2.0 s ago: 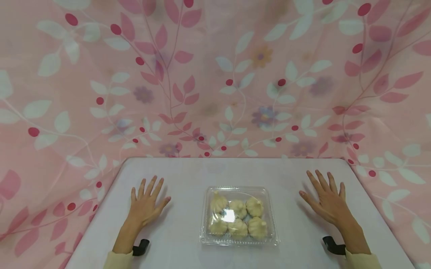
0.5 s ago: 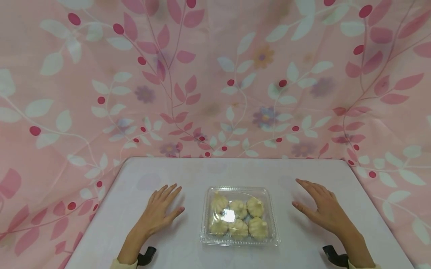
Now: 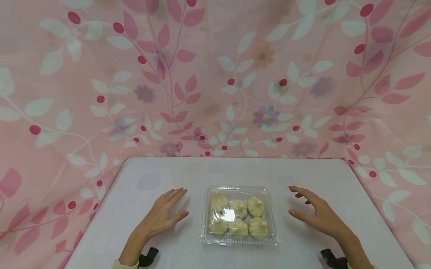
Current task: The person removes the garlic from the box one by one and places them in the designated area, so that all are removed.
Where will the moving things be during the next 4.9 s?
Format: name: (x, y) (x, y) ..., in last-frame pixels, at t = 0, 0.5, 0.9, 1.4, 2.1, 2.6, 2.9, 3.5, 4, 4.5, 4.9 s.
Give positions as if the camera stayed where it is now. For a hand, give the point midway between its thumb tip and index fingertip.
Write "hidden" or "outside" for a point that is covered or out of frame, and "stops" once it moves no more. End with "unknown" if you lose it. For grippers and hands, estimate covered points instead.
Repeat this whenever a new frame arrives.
left hand: (185, 202) (188, 207) (191, 211) (193, 217) (196, 222) (198, 225) stops
right hand: (289, 199) (284, 204) (281, 211) (277, 218) (276, 223) (276, 227) (275, 228) (276, 232) stops

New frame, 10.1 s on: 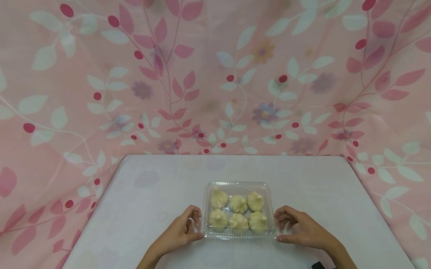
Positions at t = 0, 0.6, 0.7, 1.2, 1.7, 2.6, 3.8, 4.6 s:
left hand: (202, 229) (200, 229) (199, 228) (199, 218) (198, 200) (199, 173) (204, 148) (205, 157)

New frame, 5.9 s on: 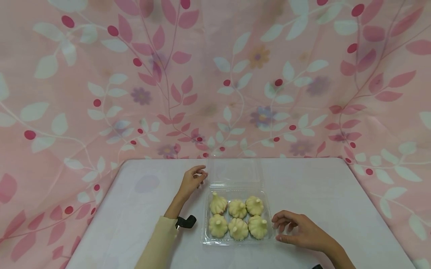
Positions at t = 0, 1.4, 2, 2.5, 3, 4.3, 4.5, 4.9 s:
left hand: (205, 171) (203, 179) (202, 195) (201, 212) (201, 220) (202, 223) stops
right hand: (275, 231) (275, 230) (274, 231) (274, 231) (274, 231) (275, 226) (274, 224) (270, 223)

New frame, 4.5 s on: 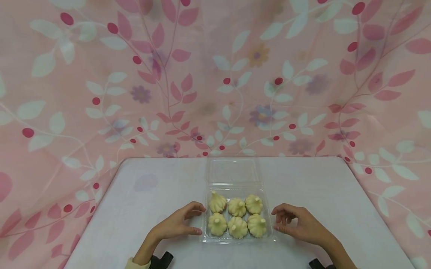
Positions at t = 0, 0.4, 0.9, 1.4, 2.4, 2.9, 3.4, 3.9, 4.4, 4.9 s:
white garlic bulb: (257, 226) (257, 226) (257, 226) (257, 225) (257, 226) (258, 223) (266, 212) (276, 202) (281, 197) (282, 197)
right hand: (274, 222) (269, 221) (264, 222) (263, 223) (261, 223) (264, 217) (274, 207) (285, 197) (289, 192) (287, 192)

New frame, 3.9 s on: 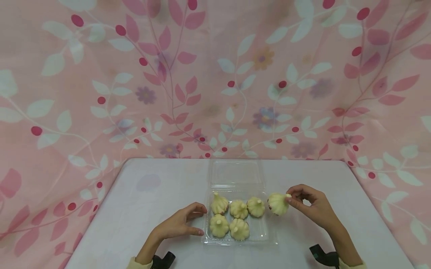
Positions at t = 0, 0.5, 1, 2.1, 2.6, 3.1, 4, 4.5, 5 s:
right hand: (288, 199) (292, 195) (290, 194) (285, 197) (284, 198) (286, 196) (272, 203) (260, 211) (253, 217)

